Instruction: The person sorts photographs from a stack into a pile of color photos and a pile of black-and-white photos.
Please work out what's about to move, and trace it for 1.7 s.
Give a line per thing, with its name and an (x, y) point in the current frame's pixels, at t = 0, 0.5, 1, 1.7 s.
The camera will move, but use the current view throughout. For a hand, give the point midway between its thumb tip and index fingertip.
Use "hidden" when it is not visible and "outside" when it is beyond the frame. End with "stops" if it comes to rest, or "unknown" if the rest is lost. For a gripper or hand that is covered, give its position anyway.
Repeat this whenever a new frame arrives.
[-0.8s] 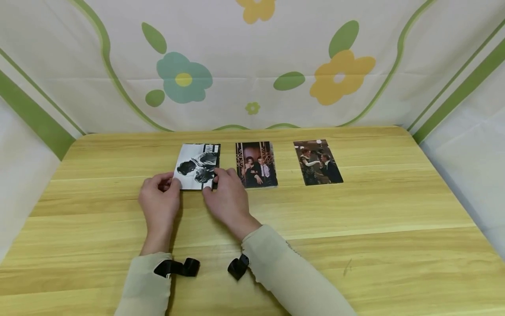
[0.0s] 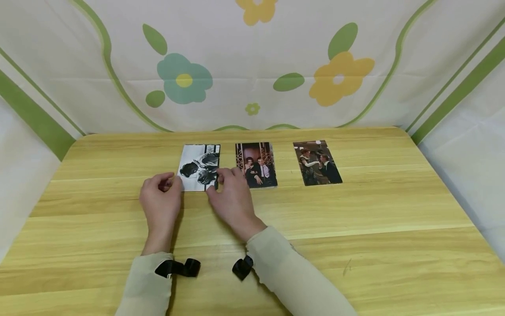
left hand: (172, 177) (199, 169) (222, 174) (241, 182)
right hand: (212, 179) (239, 169) (277, 163) (276, 170)

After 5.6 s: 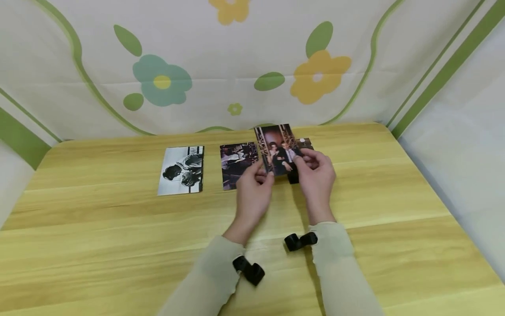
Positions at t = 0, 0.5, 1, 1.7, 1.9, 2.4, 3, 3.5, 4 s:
reddish color photo of two seated people: (279, 149) (302, 152) (300, 159) (299, 160) (299, 160) (297, 160) stops
left hand: (268, 166) (294, 165) (291, 173) (292, 173) (291, 172) (290, 171) (256, 164) (225, 172) (222, 176)
right hand: (299, 153) (323, 158) (319, 164) (319, 165) (319, 164) (317, 159) (287, 156) (263, 166) (259, 169)

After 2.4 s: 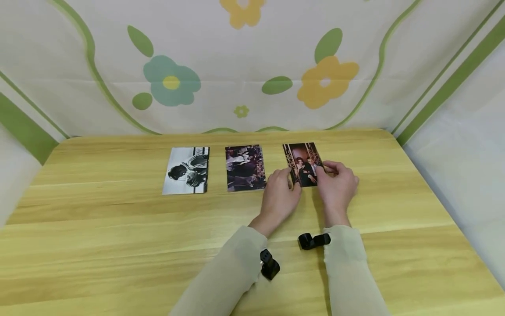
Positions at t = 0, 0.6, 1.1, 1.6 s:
left hand: (295, 175) (262, 166) (230, 174) (227, 177)
right hand: (322, 164) (292, 160) (268, 168) (264, 171)

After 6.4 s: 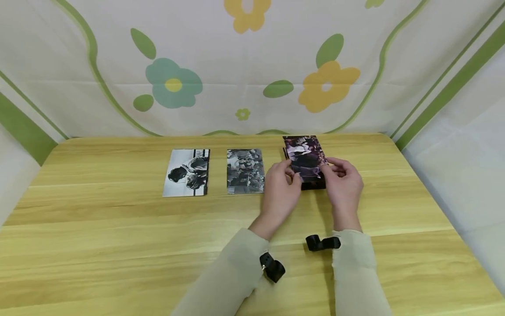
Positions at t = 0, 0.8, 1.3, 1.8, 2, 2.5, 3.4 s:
left hand: (294, 167) (296, 175) (294, 176) (295, 176) (294, 176) (284, 175) (234, 178)
right hand: (325, 161) (325, 170) (324, 172) (324, 171) (323, 169) (310, 161) (272, 168)

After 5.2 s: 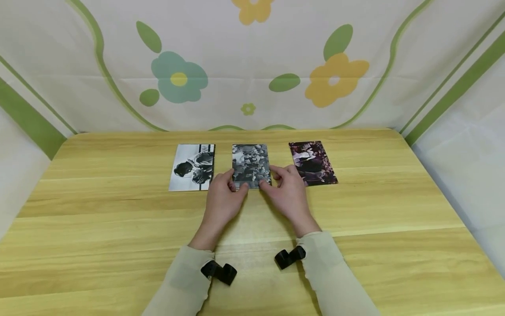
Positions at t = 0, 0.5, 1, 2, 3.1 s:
black-and-white crowd photo: (251, 166) (251, 164) (248, 166) (248, 162) (200, 155)
left hand: (238, 178) (238, 177) (237, 176) (231, 172) (178, 162)
right hand: (265, 174) (265, 172) (264, 172) (265, 170) (218, 163)

